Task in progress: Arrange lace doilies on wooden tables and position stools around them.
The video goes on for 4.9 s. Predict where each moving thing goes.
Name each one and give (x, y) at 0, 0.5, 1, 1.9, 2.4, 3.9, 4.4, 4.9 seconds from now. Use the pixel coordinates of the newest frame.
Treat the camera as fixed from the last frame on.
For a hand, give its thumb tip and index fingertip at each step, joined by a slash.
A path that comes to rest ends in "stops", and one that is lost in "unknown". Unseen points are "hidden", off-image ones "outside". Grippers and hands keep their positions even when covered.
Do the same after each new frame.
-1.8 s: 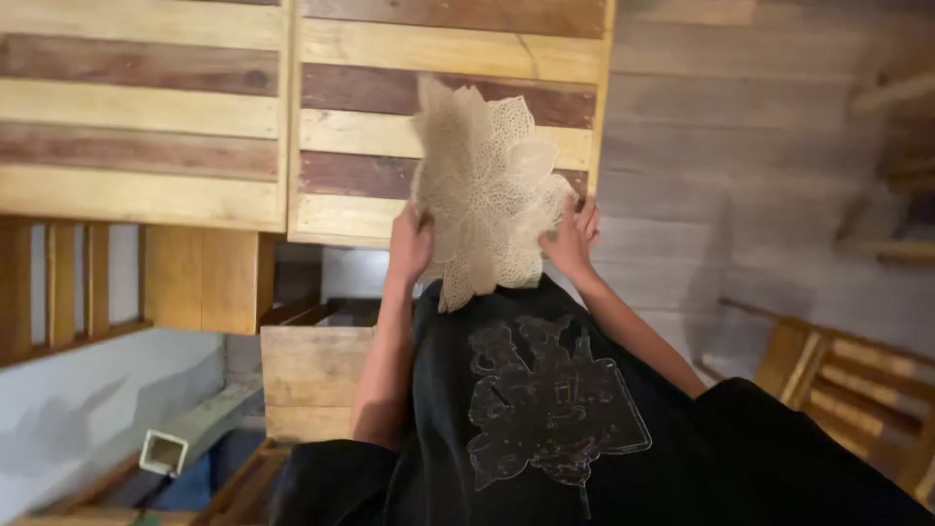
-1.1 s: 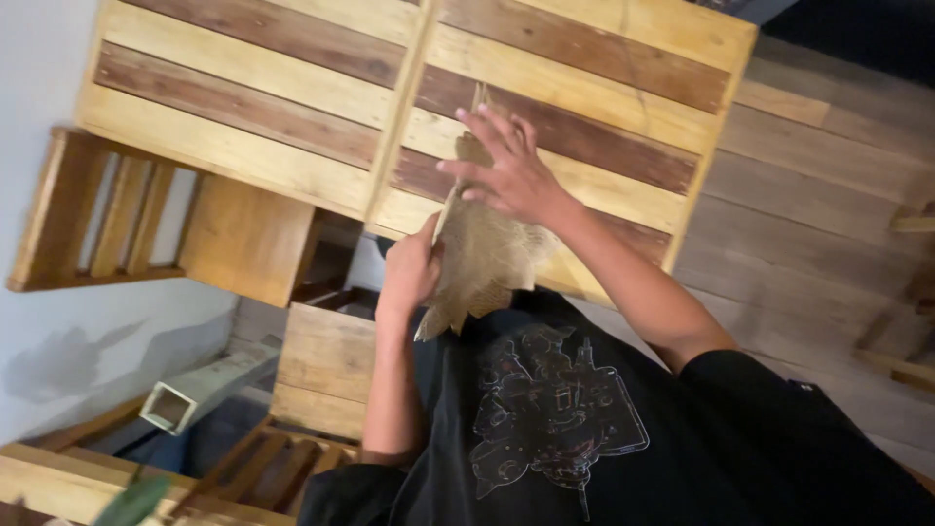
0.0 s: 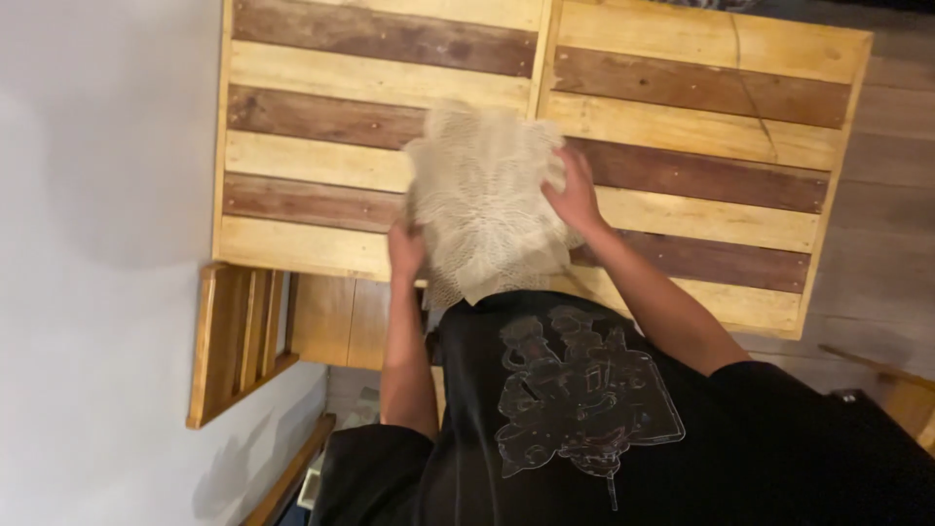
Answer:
cream flower-shaped lace doily: (485, 209) (343, 174) (322, 172) (313, 176) (313, 176) hidden hidden hidden
left hand: (416, 223)/(409, 215) (352, 246)/(344, 251) (361, 238)/(348, 238) (510, 204)/(512, 191) (691, 262)/(695, 251) outside outside outside
right hand: (541, 184)/(552, 149) (476, 250)/(474, 204) (429, 256)/(427, 210) (550, 225)/(563, 186) (745, 270)/(789, 239) outside outside outside

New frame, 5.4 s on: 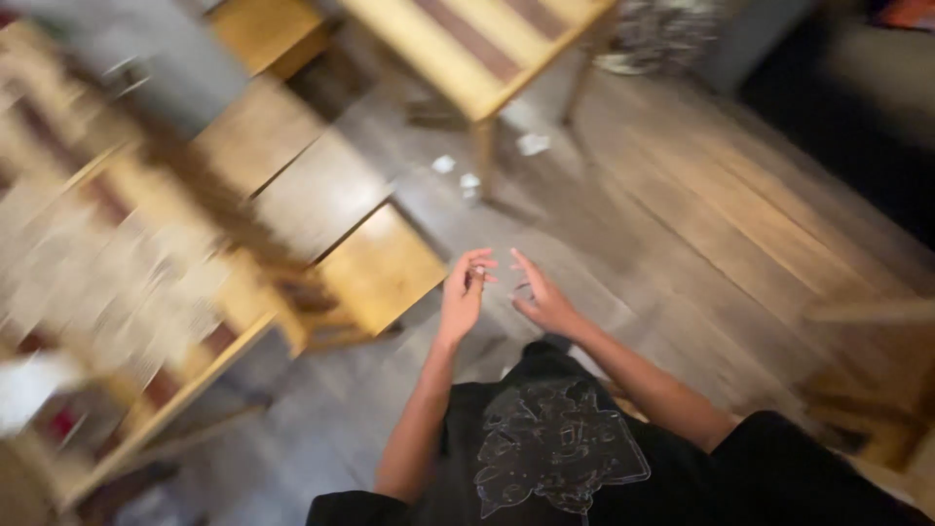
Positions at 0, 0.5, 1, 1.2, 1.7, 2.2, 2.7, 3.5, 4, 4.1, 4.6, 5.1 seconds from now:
white napkin holder: (29, 389) (29, 389) (29, 389) (29, 389) (29, 389) (48, 377) (120, 370) (370, 276) (435, 136) (437, 117) (474, 47) outside
small wooden box with red contents: (73, 427) (73, 427) (73, 427) (73, 427) (73, 427) (113, 416) (190, 426) (419, 355) (515, 187) (521, 169) (542, 60) outside
left hand: (480, 267)/(486, 250) (295, 433)/(298, 419) (214, 432)/(217, 419) (141, 422)/(146, 410) (16, 435)/(23, 429) (52, 406)/(66, 410) (102, 407)/(118, 409) (341, 300)/(357, 304) (410, 166)/(418, 172) (414, 150)/(425, 154) (442, 60)/(441, 69) outside
right hand: (512, 301)/(517, 250) (337, 417)/(328, 370) (249, 392)/(237, 352) (174, 380)/(163, 347) (91, 414)/(94, 379) (126, 413)/(145, 396) (200, 433)/(221, 418) (427, 372)/(444, 362) (530, 199)/(536, 192) (535, 183)/(539, 181) (559, 62)/(565, 55) outside

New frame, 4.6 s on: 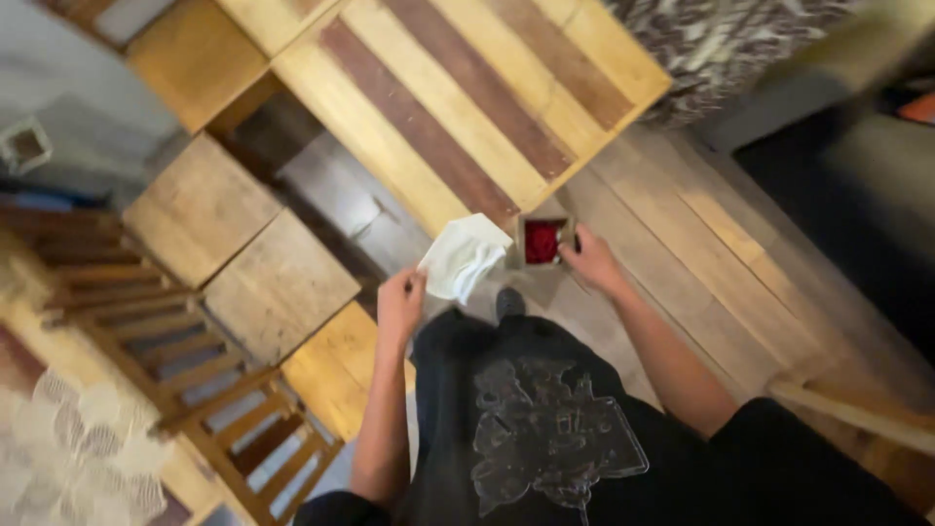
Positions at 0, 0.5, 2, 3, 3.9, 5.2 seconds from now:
white napkin holder: (465, 257) (392, 145) (364, 27) outside outside outside
small wooden box with red contents: (542, 241) (491, 129) (423, 49) (433, 15) outside outside
left hand: (425, 275)/(424, 276) (351, 141)/(351, 136) (333, 41)/outside outside outside outside
right hand: (561, 248)/(568, 233) (509, 125)/(517, 102) (401, 70)/(440, 37) (408, 42)/outside (466, 1)/outside outside

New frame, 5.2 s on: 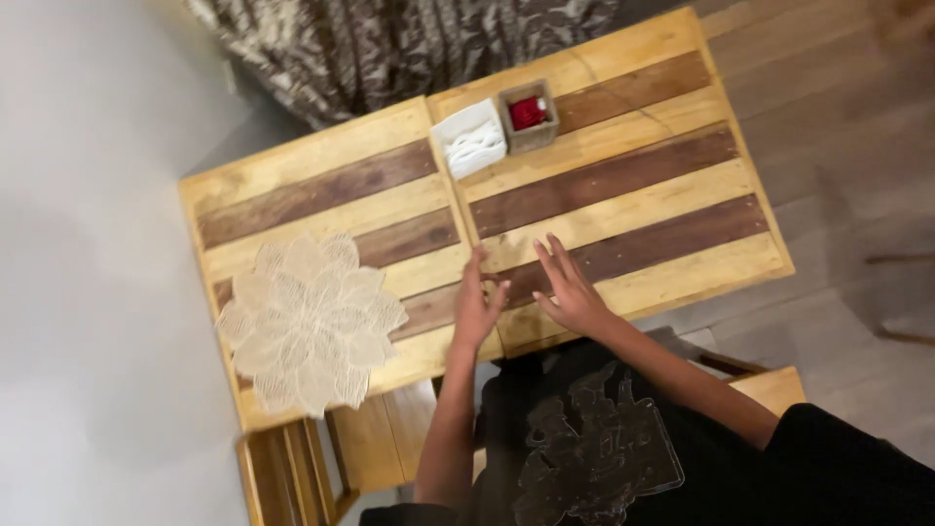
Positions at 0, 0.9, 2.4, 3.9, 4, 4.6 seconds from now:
left hand: (506, 283)/(475, 246) (683, 334)/(648, 321) outside outside outside outside
right hand: (535, 295)/(537, 240) (732, 318)/(701, 279) outside/(922, 365) outside outside outside

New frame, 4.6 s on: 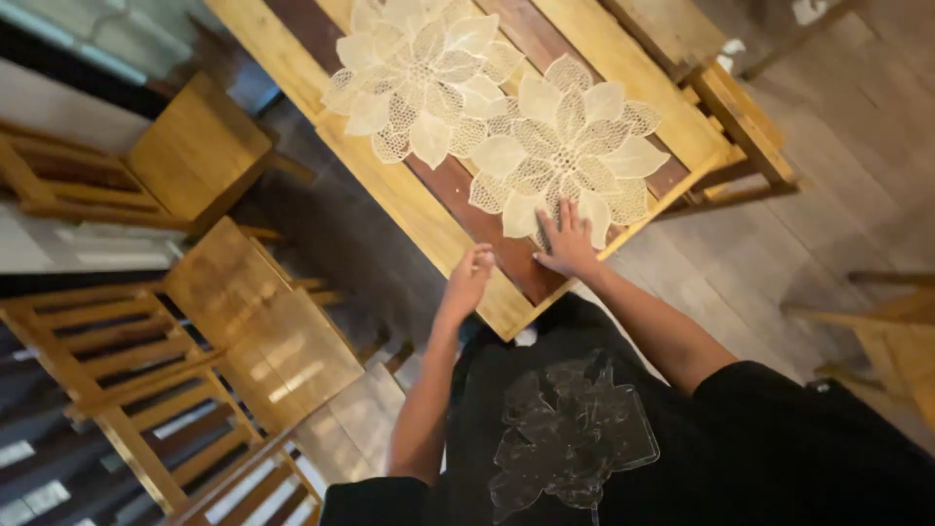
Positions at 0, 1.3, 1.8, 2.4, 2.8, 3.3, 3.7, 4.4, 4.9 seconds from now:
cream flower-shaped lace doily: (567, 156) (563, 177) (546, 181) (537, 226) (502, 208) (409, 62) (401, 64) (435, 71) (431, 72)
cream flower-shaped lace doily: (419, 76) (419, 76) (419, 76) (419, 76) (419, 76) (402, 23) (408, 49) outside (399, 54)
left hand: (492, 259)/(490, 249) (478, 185)/(476, 165) (471, 233)/(497, 198) (478, 152)/(476, 153) (467, 167)/(473, 136) (340, 39)/outside (326, 73)/(317, 48) (335, 11)/outside (377, 106)/(389, 83)
right hand: (535, 258)/(542, 207) (556, 229)/(572, 211) (534, 210)/(538, 201) (521, 252)/(521, 244) (474, 226)/(473, 217) (394, 134)/(392, 125) (407, 129)/(402, 114) (363, 94)/(379, 73) (459, 146)/(440, 140)

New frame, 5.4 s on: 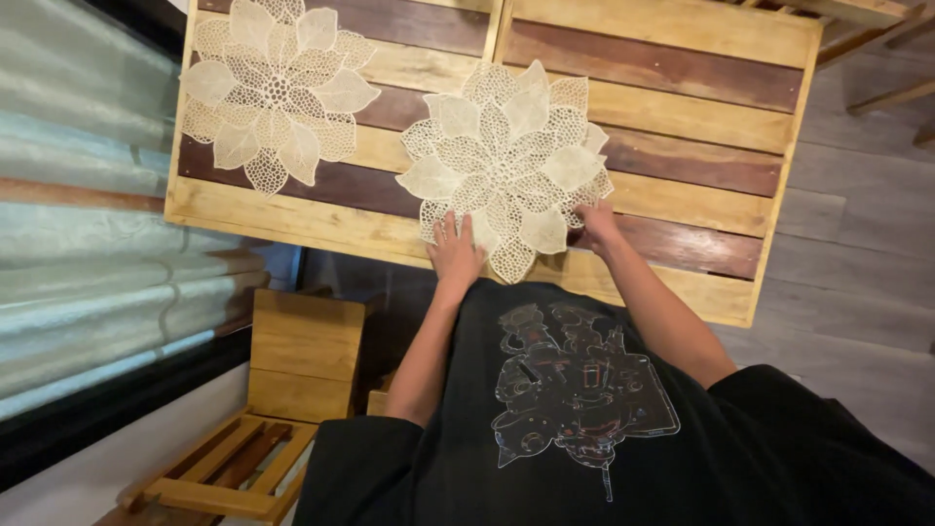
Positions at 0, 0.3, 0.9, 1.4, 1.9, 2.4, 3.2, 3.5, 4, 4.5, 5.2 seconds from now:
cream flower-shaped lace doily: (511, 164) (520, 162) (520, 164) (518, 166) (512, 165) (504, 167) (504, 156) (503, 150) (511, 151) (510, 149) (502, 141)
cream flower-shaped lace doily: (498, 172) (507, 172) (510, 171) (497, 173) (497, 173) (497, 173) (497, 173) (497, 173) (497, 173) (497, 173) (454, 206)
left hand: (481, 249)/(466, 214) (484, 237)/(468, 202) (477, 236)/(468, 199) (476, 217)/(465, 179) (470, 223)/(452, 188) (463, 237)/(442, 205) (476, 238)/(461, 207) (478, 237)/(472, 208) (489, 247)/(487, 213) (485, 247)/(484, 213) (403, 247)/(429, 227)
right hand: (572, 208)/(569, 197) (576, 221)/(574, 210) (571, 238)/(570, 224) (556, 250)/(548, 241) (554, 235)/(546, 236) (549, 235)/(543, 236) (572, 195)/(571, 182) (574, 191)/(582, 173) (575, 208)/(575, 201) (569, 199)/(568, 189) (524, 242)/(502, 240)

